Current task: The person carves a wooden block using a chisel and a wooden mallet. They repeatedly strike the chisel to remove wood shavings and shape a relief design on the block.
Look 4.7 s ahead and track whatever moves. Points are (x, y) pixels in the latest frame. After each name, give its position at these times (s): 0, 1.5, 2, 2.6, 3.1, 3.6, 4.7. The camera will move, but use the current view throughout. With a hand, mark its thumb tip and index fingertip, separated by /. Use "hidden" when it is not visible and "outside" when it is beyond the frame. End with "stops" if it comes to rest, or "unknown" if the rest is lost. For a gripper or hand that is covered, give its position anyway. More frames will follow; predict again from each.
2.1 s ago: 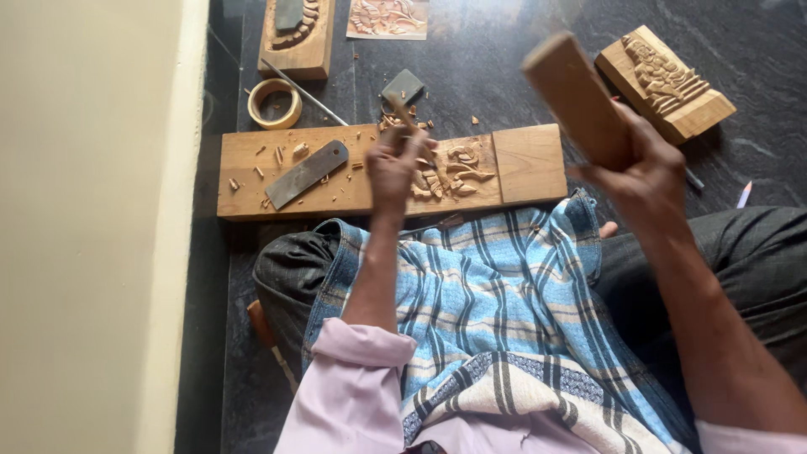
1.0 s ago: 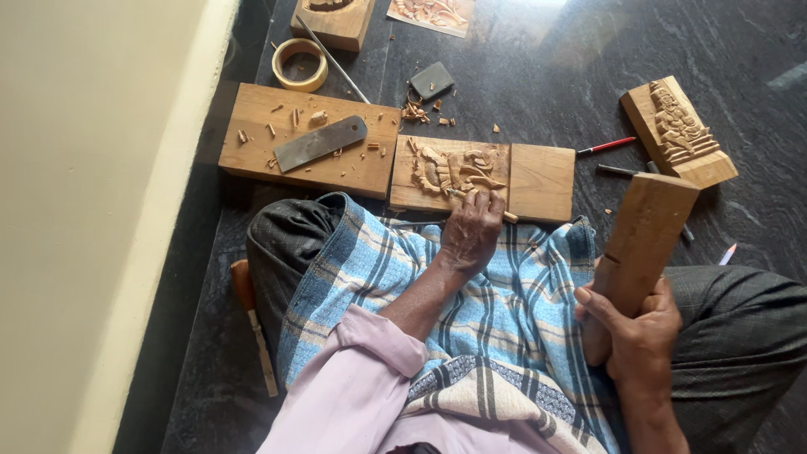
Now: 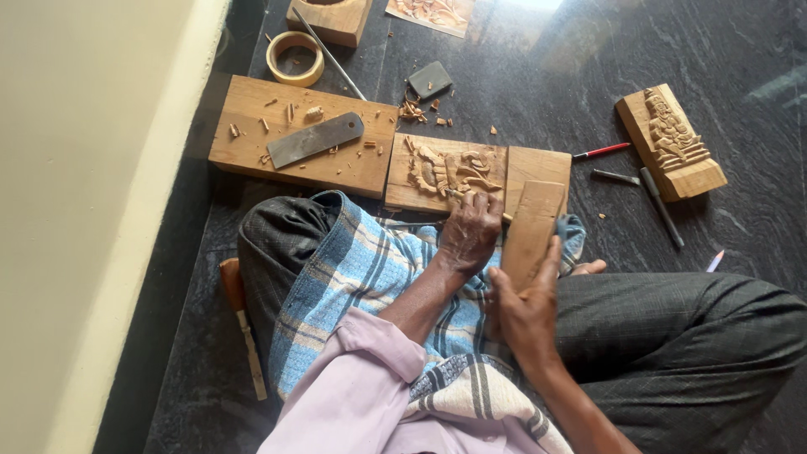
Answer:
wooden block mallet: (526, 252) (531, 261) (539, 253) (563, 254) (567, 255) (568, 256) (556, 251)
right hand: (494, 270)/(559, 237) (503, 268)/(545, 246) (512, 261)/(562, 235) (536, 264)/(593, 241) (543, 266)/(600, 247) (544, 270)/(599, 250) (533, 263)/(586, 237)

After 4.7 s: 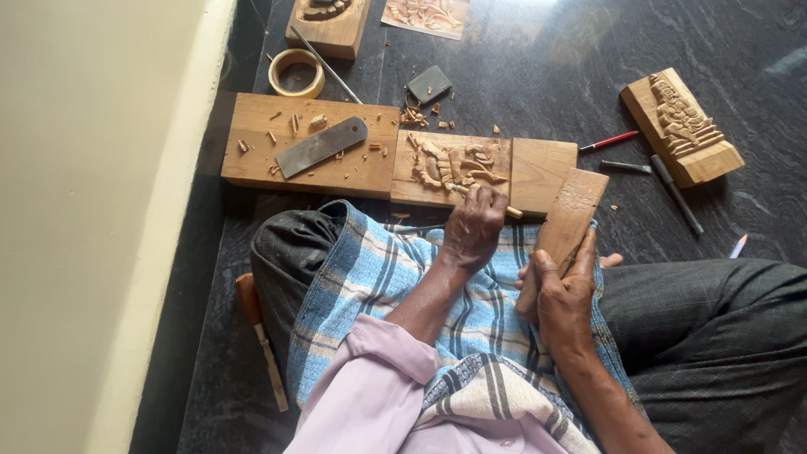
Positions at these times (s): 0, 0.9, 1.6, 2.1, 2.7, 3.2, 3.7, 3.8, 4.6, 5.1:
wooden block mallet: (562, 240) (562, 237) (527, 221) (574, 222) (566, 220) (524, 217) (527, 212) (556, 206) (579, 216) (538, 229)
left hand: (491, 199)/(495, 191) (483, 202)/(491, 186) (474, 201)/(486, 182) (491, 195)/(495, 188) (480, 198)/(489, 180) (470, 202)/(484, 181) (474, 196)/(483, 182) (505, 197)/(505, 183) (485, 204)/(493, 191) (485, 203)/(491, 195)
right hand: (540, 253)/(592, 223) (538, 252)/(588, 222) (505, 254)/(562, 210) (541, 249)/(606, 215) (538, 251)/(599, 216) (502, 257)/(550, 209) (505, 254)/(555, 207) (527, 250)/(587, 210) (549, 248)/(610, 215) (518, 260)/(562, 219)

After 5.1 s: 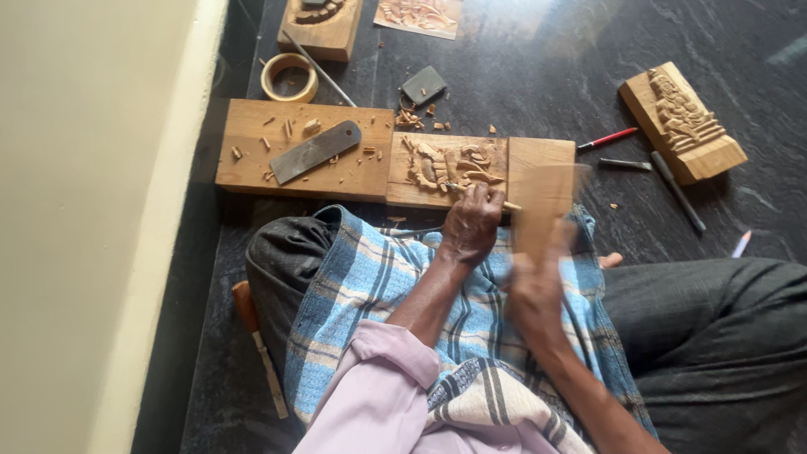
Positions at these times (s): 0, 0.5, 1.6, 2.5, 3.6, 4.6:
wooden block mallet: (540, 227) (558, 229) (543, 241) (560, 224) (571, 115) (556, 124)
slim carving chisel with a light wooden handle: (485, 198) (482, 175) (444, 139) (453, 142) (477, 143) (460, 147)
left hand: (487, 201)/(492, 192) (486, 173)/(491, 173) (455, 144)/(448, 140) (465, 149)/(457, 145) (481, 155)/(479, 154) (467, 161)/(464, 150)
right hand: (520, 259)/(564, 217) (533, 254)/(589, 225) (528, 255)/(568, 226) (541, 253)/(587, 211) (554, 171)/(593, 114) (550, 177)/(587, 116)

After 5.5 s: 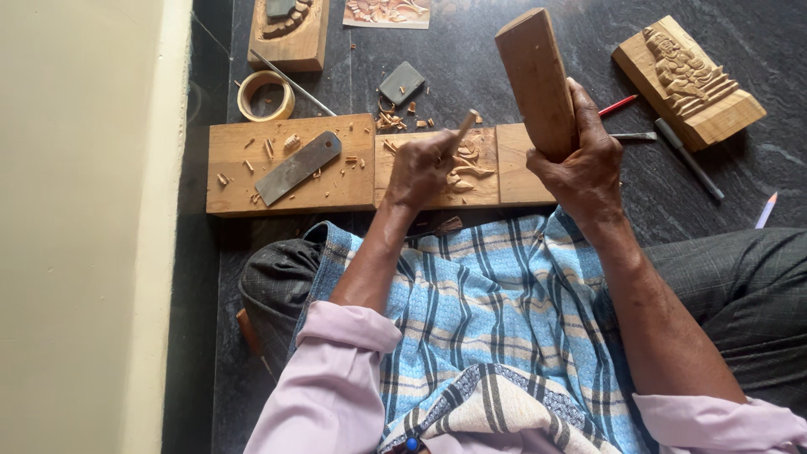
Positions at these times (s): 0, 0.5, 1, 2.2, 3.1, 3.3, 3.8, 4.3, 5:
wooden block mallet: (540, 88) (518, 104) (527, 107) (501, 117) (533, 94) (531, 91) (502, 116) (520, 108) (525, 102)
slim carving chisel with a light wooden handle: (454, 143) (455, 138) (438, 141) (451, 148) (437, 140) (445, 144) (453, 149) (455, 143) (433, 135)
left hand: (452, 143)/(455, 148) (462, 150)/(463, 152) (448, 155)/(445, 145) (452, 152)/(450, 157) (451, 154)/(446, 148) (453, 155)/(450, 150) (459, 160)/(456, 158) (463, 157)/(466, 150) (446, 148)/(442, 141)
right hand: (533, 150)/(572, 78) (531, 162)/(554, 99) (530, 166)/(557, 99) (529, 159)/(536, 97) (542, 151)/(572, 80) (540, 150)/(570, 80) (532, 157)/(535, 96) (539, 152)/(557, 92) (537, 157)/(562, 88)

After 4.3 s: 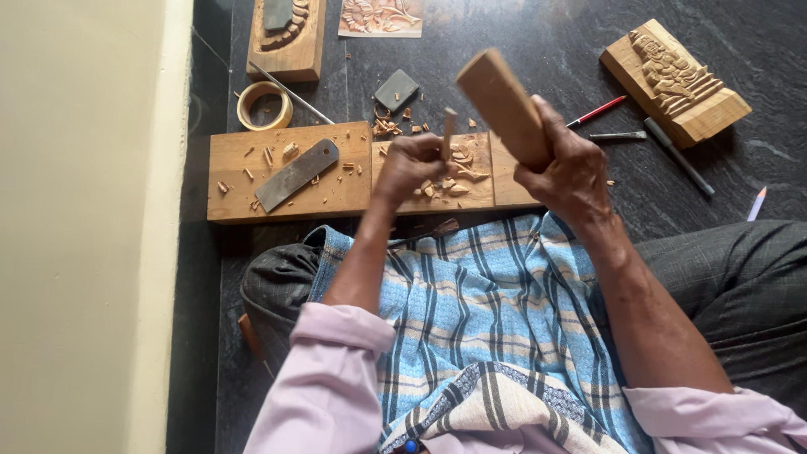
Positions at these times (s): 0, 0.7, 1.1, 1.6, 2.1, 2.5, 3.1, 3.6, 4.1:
wooden block mallet: (507, 110) (512, 104) (502, 101) (504, 116) (500, 146) (498, 146) (494, 146) (497, 130) (450, 138)
slim carving chisel with a light wooden handle: (445, 146) (424, 139) (435, 151) (416, 133) (385, 150) (390, 156) (417, 156) (423, 159) (426, 165)
left hand: (454, 160)/(457, 153) (437, 152)/(433, 145) (442, 160)/(440, 156) (429, 145)/(427, 143) (394, 151)/(394, 146) (399, 154)/(401, 151) (432, 159)/(428, 154) (438, 162)/(436, 156) (441, 165)/(437, 162)
right hand: (528, 152)/(542, 93) (526, 158)/(547, 90) (519, 153)/(541, 89) (524, 163)/(538, 103) (514, 191)/(522, 135) (512, 193)/(522, 135) (506, 193)/(516, 134) (514, 167)/(524, 118) (494, 151)/(479, 104)

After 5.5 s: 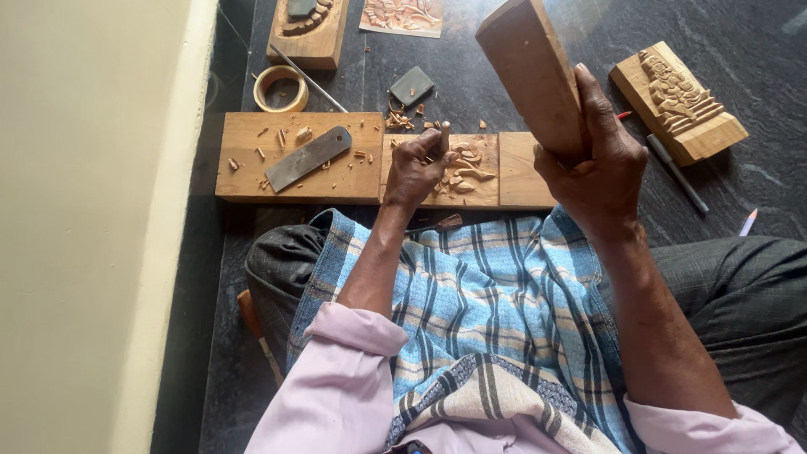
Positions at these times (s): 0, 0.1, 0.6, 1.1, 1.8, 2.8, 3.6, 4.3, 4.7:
wooden block mallet: (537, 82) (534, 83) (488, 122) (497, 120) (528, 108) (538, 90) (535, 108) (544, 92) (520, 114)
slim carving chisel with a light wooden handle: (441, 149) (441, 149) (451, 153) (459, 151) (462, 147) (466, 149) (438, 128) (459, 144) (467, 152)
left hand: (457, 153)/(454, 151) (457, 154)/(454, 151) (459, 147)/(461, 150) (465, 150)/(467, 155) (464, 155)/(463, 160) (476, 156)/(463, 164) (438, 135)/(434, 148) (468, 150)/(465, 153) (474, 153)/(468, 166)
right hand: (541, 141)/(584, 76) (540, 141)/(584, 76) (521, 143)/(534, 92) (531, 151)/(545, 96) (544, 158)/(565, 90) (545, 146)/(576, 85) (547, 163)/(571, 95) (553, 151)/(584, 81) (533, 163)/(556, 100)

